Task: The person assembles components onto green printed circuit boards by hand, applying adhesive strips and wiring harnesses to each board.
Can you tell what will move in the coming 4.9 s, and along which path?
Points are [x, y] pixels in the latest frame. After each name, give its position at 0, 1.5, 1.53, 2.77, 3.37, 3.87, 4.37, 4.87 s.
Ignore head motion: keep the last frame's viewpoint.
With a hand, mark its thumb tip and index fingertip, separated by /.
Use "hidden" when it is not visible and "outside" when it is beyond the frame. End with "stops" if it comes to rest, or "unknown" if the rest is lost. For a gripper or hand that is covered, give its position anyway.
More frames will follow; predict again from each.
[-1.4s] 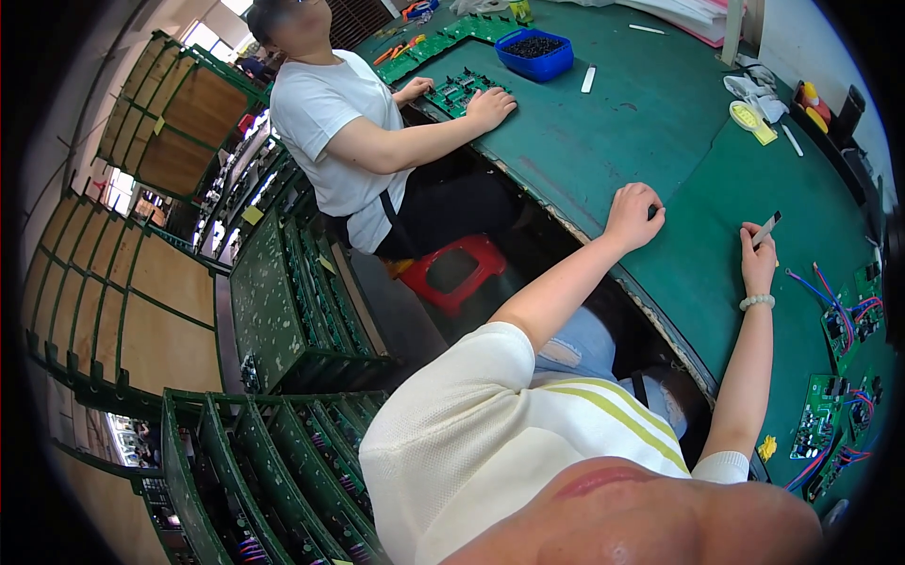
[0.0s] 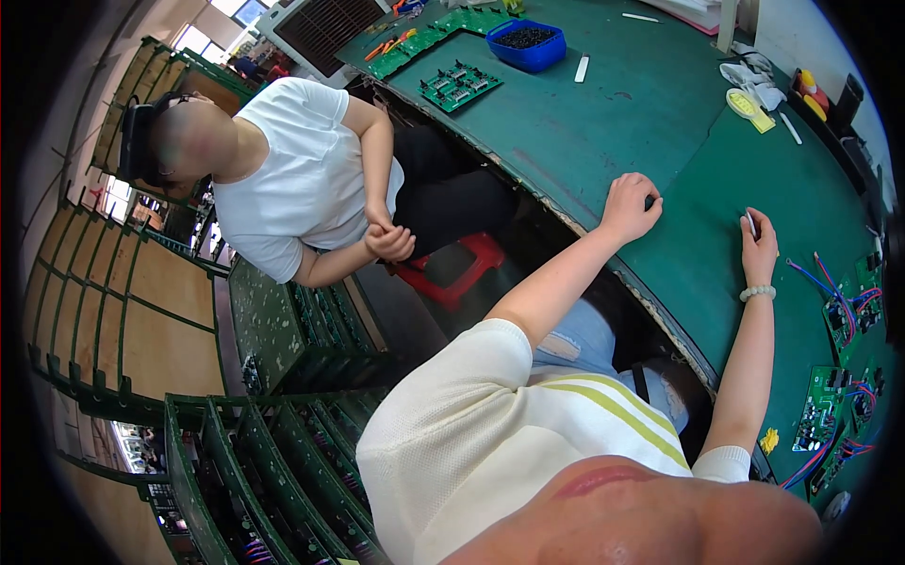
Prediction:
white utility blade: [751, 223] [725, 200] [724, 200] [724, 214] [721, 217] stops
left hand: [659, 203]/[655, 201] [656, 200]/[652, 198] [653, 200]/[649, 197] [650, 200]/[646, 197] [651, 201]/[646, 198] [651, 201]/[646, 198] [663, 214]/[665, 198] [681, 234]/[689, 196]
right hand: [747, 219]/[752, 211] [735, 225]/[743, 208] [734, 225]/[741, 208] [731, 222]/[738, 224] [727, 225]/[736, 226] stops

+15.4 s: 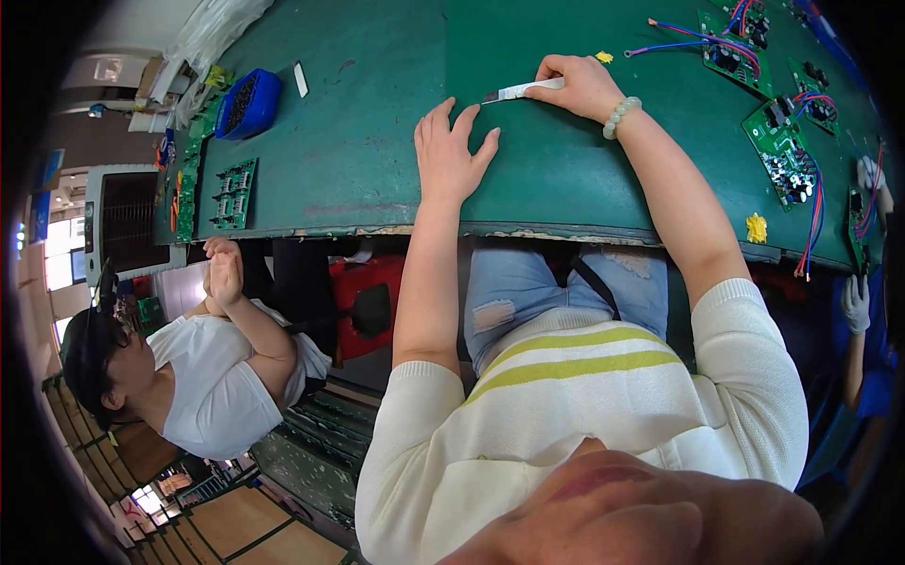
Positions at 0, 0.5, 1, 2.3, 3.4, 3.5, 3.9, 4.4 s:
white utility blade: [522, 90] [522, 92] [524, 92] [526, 86] [523, 65] [514, 61] [517, 73] [526, 38]
right hand: [532, 94]/[547, 86] [532, 95]/[547, 88] [532, 95]/[548, 88] [536, 88]/[553, 80] [533, 70]/[550, 67] [525, 67]/[542, 63] [527, 78]/[545, 74] [543, 50]/[554, 55]

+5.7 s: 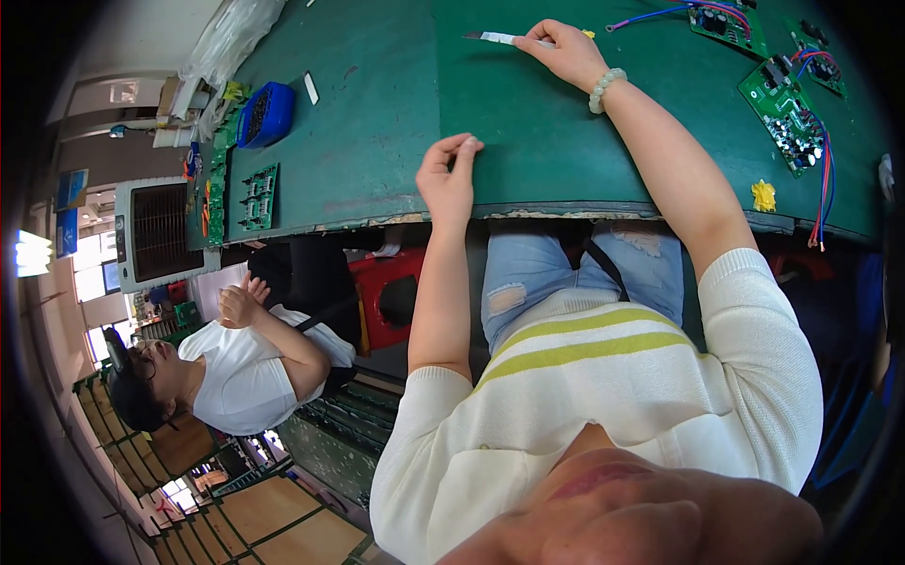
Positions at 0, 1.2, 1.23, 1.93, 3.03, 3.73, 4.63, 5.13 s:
white utility blade: [502, 38] [501, 29] [499, 34] [497, 83] [508, 73] [497, 74] [510, 82] [508, 82]
left hand: [470, 143]/[469, 134] [484, 113]/[460, 100] [475, 112]/[457, 103] [455, 106]/[458, 130] [473, 108]/[469, 128] [488, 113]/[478, 130] [506, 117]/[484, 115] [506, 118]/[483, 114]
right hand: [519, 44]/[535, 44] [521, 43]/[531, 36] [520, 48]/[530, 40] [500, 89]/[530, 77] [510, 78]/[537, 71] [508, 81]/[526, 70] [516, 88]/[539, 79] [512, 88]/[536, 79]

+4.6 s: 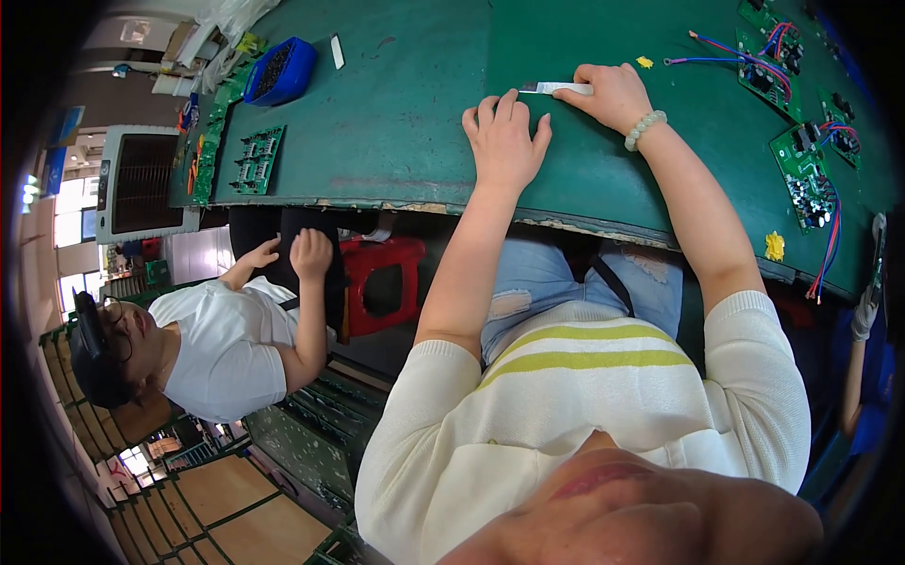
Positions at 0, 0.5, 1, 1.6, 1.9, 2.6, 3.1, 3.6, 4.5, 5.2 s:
white utility blade: [556, 88] [553, 88] [554, 84] [560, 52] [557, 51] [559, 55] [573, 46] [580, 19] [626, 25] [632, 44]
left hand: [546, 122]/[524, 115] [546, 123]/[523, 114] [545, 122]/[525, 117] [545, 115]/[513, 105] [533, 105]/[510, 108] [487, 96]/[471, 97] [429, 195]/[414, 205] [351, 379]/[373, 387] [438, 559]/outside outside
right hand: [561, 95]/[584, 91] [557, 95]/[581, 91] [556, 92]/[582, 89] [576, 57]/[597, 70] [572, 54]/[595, 68] [573, 58]/[595, 70] [571, 57]/[594, 64] [575, 35]/[585, 54] [608, 34]/[616, 55] [618, 57]/[628, 78]

